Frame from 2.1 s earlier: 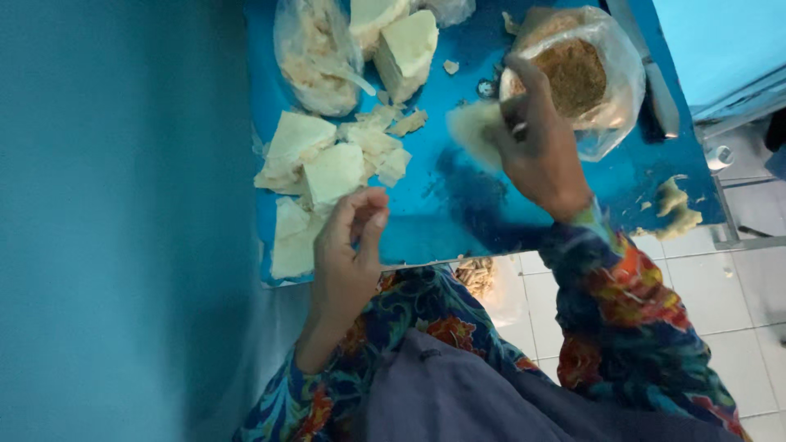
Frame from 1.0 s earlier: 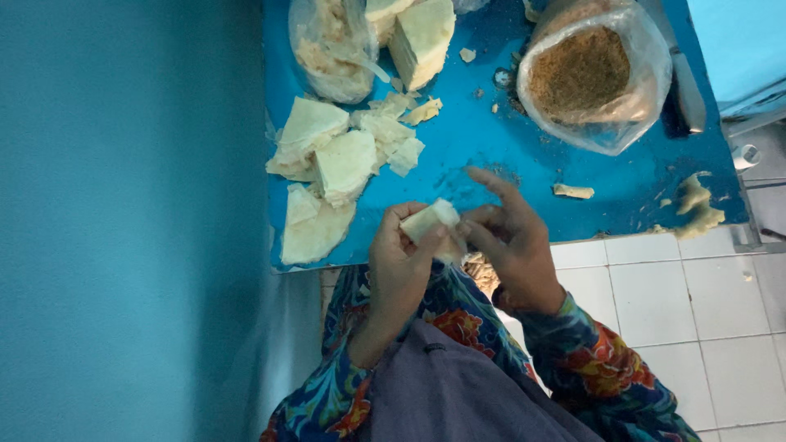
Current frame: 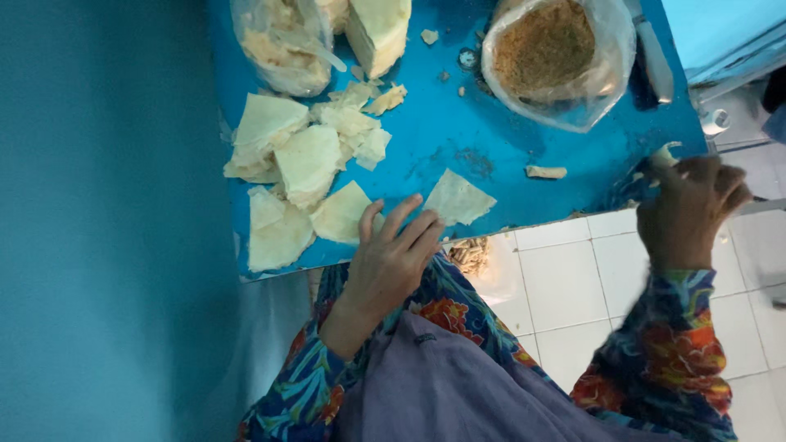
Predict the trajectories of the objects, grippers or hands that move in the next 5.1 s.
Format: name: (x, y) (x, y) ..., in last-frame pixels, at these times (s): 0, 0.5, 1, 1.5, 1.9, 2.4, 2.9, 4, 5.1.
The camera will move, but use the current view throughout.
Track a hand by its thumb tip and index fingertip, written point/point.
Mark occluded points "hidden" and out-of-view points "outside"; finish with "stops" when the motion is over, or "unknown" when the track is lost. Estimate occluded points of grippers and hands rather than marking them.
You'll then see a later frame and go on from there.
left hand: (438, 247)/(440, 225) (437, 249)/(441, 224) (439, 249)/(443, 224) (434, 243)/(443, 225) (437, 239)/(444, 221) (437, 242)/(443, 222) (437, 249)/(440, 230) (430, 223)/(416, 212) (426, 221)/(423, 216)
right hand: (671, 201)/(652, 178) (671, 194)/(663, 181) (645, 212)/(614, 211) (473, 214)/(446, 177) (499, 206)/(450, 182) (507, 197)/(495, 183) (554, 108)/(540, 95) (531, 50)/(548, 10) (487, 209)/(469, 186)

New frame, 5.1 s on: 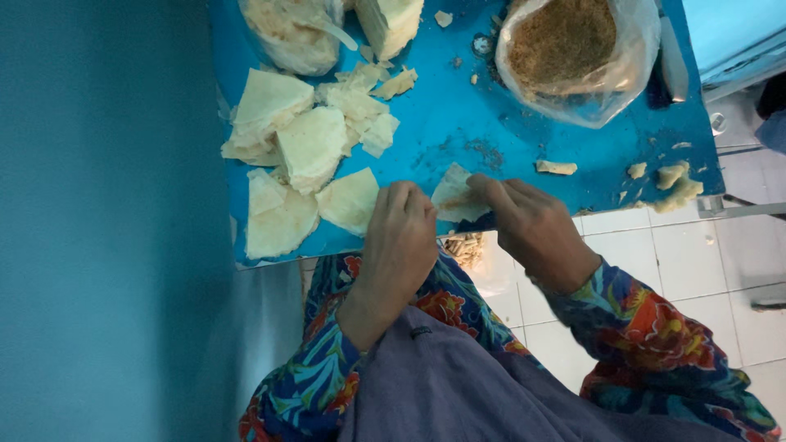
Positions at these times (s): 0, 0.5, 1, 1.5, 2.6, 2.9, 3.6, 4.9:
thin stack of pale yellow triangular pastry wrappers: (348, 201) (348, 201) (348, 201) (348, 201) (348, 201) (348, 201) (348, 201) (404, 186)
single translucent pastry wrapper: (458, 195) (465, 194) (468, 193) (461, 186) (455, 191) (454, 177) (453, 193) (550, 175)
left hand: (428, 211)/(425, 206) (439, 210)/(437, 201) (437, 229)/(451, 203) (446, 225)/(457, 203) (444, 191)/(443, 188) (437, 206)/(442, 191) (436, 232)/(435, 203) (396, 163)/(397, 152)
right hand: (491, 202)/(474, 178) (497, 196)/(491, 167) (506, 198)/(491, 159) (484, 218)/(475, 170) (462, 195)/(449, 139) (470, 199)/(458, 158) (486, 220)/(465, 191) (417, 219)/(433, 166)

